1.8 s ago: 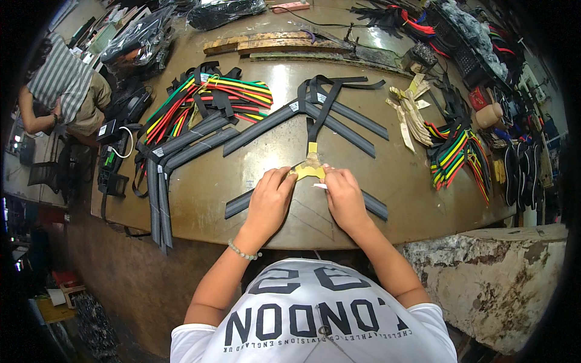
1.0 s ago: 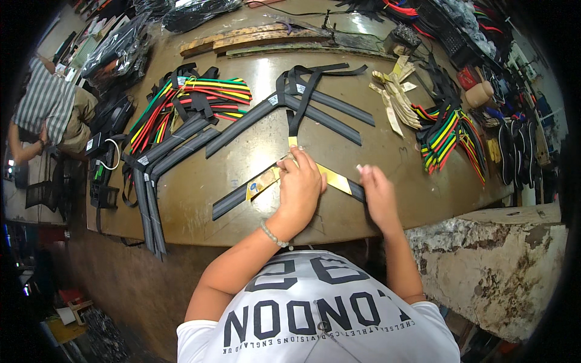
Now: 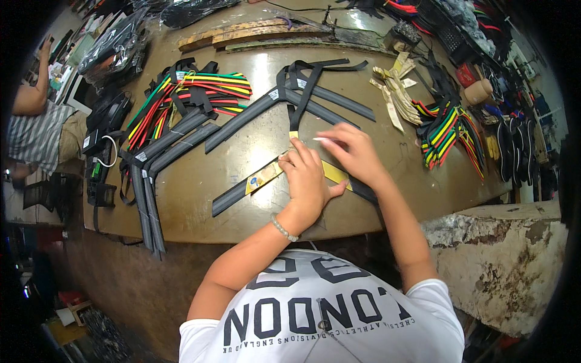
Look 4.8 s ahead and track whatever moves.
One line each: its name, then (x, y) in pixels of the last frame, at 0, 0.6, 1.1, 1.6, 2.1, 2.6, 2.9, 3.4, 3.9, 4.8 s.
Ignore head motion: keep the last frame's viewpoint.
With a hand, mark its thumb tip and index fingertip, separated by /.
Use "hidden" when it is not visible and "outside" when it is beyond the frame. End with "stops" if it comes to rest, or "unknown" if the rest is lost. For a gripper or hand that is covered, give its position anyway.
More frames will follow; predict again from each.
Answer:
yellow Y-shaped template: (295, 152) (297, 152) (313, 154) (298, 154) (301, 148) (299, 151) (299, 152) (359, 132) (380, 146) (363, 169)
white marking pencil: (320, 140) (300, 130) (291, 135) (290, 135) (271, 165) (289, 149) (298, 141) (372, 140) (391, 150) (381, 182)
gray Y-shaped sandal strap: (295, 159) (295, 159) (295, 159) (295, 159) (295, 159) (295, 159) (295, 159) (298, 155) (141, 184) (141, 175)
left hand: (340, 183)/(300, 148) (343, 183)/(306, 152) (320, 173)/(300, 149) (277, 183)/(273, 164) (294, 203)/(272, 173) (302, 207)/(288, 179) (295, 200)/(273, 172) (286, 162)/(280, 151) (157, 193)/(139, 192) (272, 107)/(266, 96)
right hand: (328, 145)/(323, 138) (315, 136)/(303, 130) (299, 137)/(292, 131) (301, 138)/(297, 133) (270, 171)/(265, 164) (260, 198)/(256, 193) (305, 148)/(314, 147) (369, 154)/(372, 152) (376, 153)/(388, 140) (373, 189)/(377, 178)

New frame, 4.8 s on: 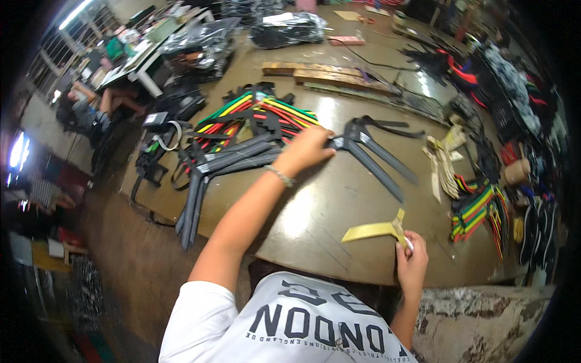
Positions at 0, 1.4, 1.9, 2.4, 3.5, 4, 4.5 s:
yellow Y-shaped template: (396, 228) (322, 202) stops
white marking pencil: (409, 243) (340, 215) (337, 228) (372, 206) (325, 180) (314, 184) (304, 189)
gray Y-shaped sandal strap: (346, 142) (319, 206) stops
left hand: (333, 151)/(331, 139) (303, 220)/(303, 210) (295, 223)/(304, 211) (319, 217)/(318, 208) (352, 230)/(328, 188) (354, 228)/(327, 185) (322, 247)/(301, 219)
right hand: (400, 247)/(406, 238) (335, 219)/(340, 211) (339, 223)/(339, 212) (362, 218)/(363, 216) (339, 189)/(334, 179) (342, 185)/(333, 174) (310, 201)/(304, 192)

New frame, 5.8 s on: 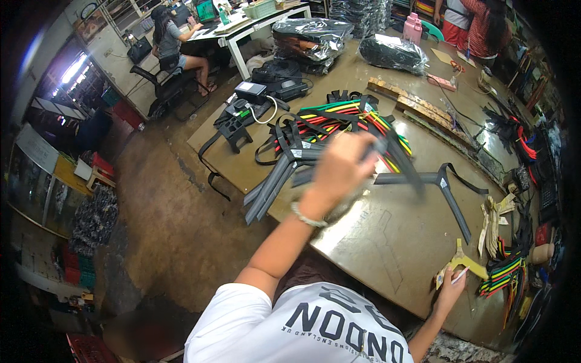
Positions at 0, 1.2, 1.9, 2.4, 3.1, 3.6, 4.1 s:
yellow Y-shaped template: (460, 259) (396, 255) (412, 223) stops
white marking pencil: (459, 276) (391, 275) (407, 236) (457, 261) (437, 228) (420, 205) (426, 206)
gray Y-shaped sandal strap: (378, 145) (288, 151) stops
gray Y-shaped sandal strap: (441, 179) (410, 220) (404, 225) stops
left hand: (368, 160)/(363, 146) (389, 221)/(395, 211) (382, 230)/(390, 219) (410, 238)/(404, 216) (414, 262)/(409, 214) stops
right hand: (450, 266)/(451, 274) (389, 271)/(396, 271) (405, 241)/(414, 223) (442, 250)/(440, 244) (419, 276)/(422, 274) (420, 210)/(419, 203) (425, 214)/(424, 205)

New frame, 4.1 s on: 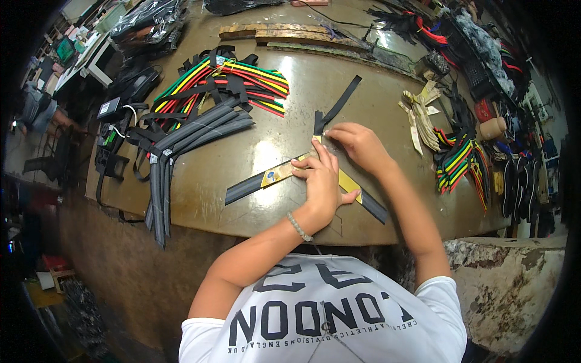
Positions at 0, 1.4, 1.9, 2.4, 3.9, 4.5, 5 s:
yellow Y-shaped template: (317, 157) (312, 157) (390, 142) (406, 142) stops
white marking pencil: (327, 132) (310, 157) (355, 149) (388, 144) (378, 147) stops
gray Y-shaped sandal strap: (317, 162) (317, 162) (305, 130) (153, 159) hidden hidden hidden
stack of gray sandal straps: (163, 153) (163, 153) (163, 153) (161, 158) (245, 121) (241, 126) (241, 126)
wooden drawer: hidden hidden hidden hidden (156, 232) (145, 238) (145, 238)
bunch of yellow-green plastic strips: hidden hidden hidden hidden (173, 228) (172, 228) (191, 201)
left hand: (351, 190)/(319, 148) (303, 196)/(289, 167) (303, 141)/(296, 121) (171, 167)/(149, 160) (183, 248)/(191, 240) (191, 252)/(171, 244) (180, 219)/(177, 207)
right hand: (334, 139)/(327, 130) (304, 169)/(317, 163) (388, 158)/(398, 151) (378, 148)/(393, 141) (244, 134)/(258, 100) (205, 244)/(202, 237) (222, 181)/(224, 189)

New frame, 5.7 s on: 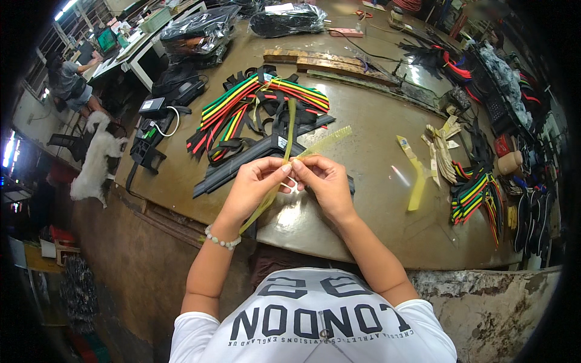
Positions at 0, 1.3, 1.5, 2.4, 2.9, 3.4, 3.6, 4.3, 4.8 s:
wooden drawer: (163, 221) (163, 221) (163, 221) (163, 221) (163, 221) (163, 221) (163, 221) (182, 221) hidden
bunch of yellow-green plastic strips: (280, 177) (273, 187) (263, 189) (145, 212) (172, 224) (208, 238) (225, 244) stops
single yellow-green plastic strip: (318, 147) (314, 157) (305, 163) (440, 212) (439, 160) (430, 162) (428, 163) (414, 172) (375, 177)
left hand: (287, 168)/(293, 168) (280, 171)/(284, 172) (251, 162)/(258, 161) (151, 196)/(153, 191) (166, 184)/(173, 177) (156, 196)/(162, 187) (141, 197)/(149, 186) (155, 214)/(166, 209) (265, 170)/(243, 154)
right hand: (295, 166)/(290, 165) (295, 178)/(287, 180) (317, 176)/(306, 174) (482, 174)/(481, 166) (445, 166)/(443, 161) (422, 169)/(421, 166) (420, 171)/(418, 169) (403, 171)/(398, 164) (285, 172)/(296, 142)

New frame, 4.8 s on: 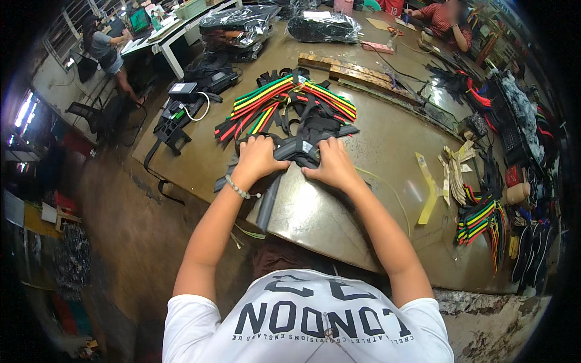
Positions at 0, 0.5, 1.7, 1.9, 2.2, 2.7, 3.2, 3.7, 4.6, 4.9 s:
stack of gray sandal straps: (300, 147) (310, 129) (311, 162) (311, 162) (306, 158) (312, 180) (303, 172) (321, 158) (330, 186) (331, 192)
single yellow-green plastic strip: (390, 189) hidden (374, 165) (345, 168) (341, 171) (327, 225) (329, 218) (355, 176) (351, 186) (346, 193)
left hand: (287, 168)/(267, 149) (298, 144)/(294, 120) (335, 168)/(333, 181) (348, 169)/(334, 172) (325, 185)/(339, 158) (319, 208)/(341, 195) (305, 200)/(325, 182) (340, 185)/(334, 158) (359, 191)/(348, 180) (346, 208)/(342, 190)
right hand: (306, 172)/(321, 145) (317, 152)/(322, 123) (450, 141)/(438, 138) (401, 149)/(422, 133) (368, 174)/(369, 160) (401, 301)/(412, 283) (369, 226)/(375, 216) (399, 173)/(398, 174) (356, 194)/(360, 194) (362, 189)/(361, 189)

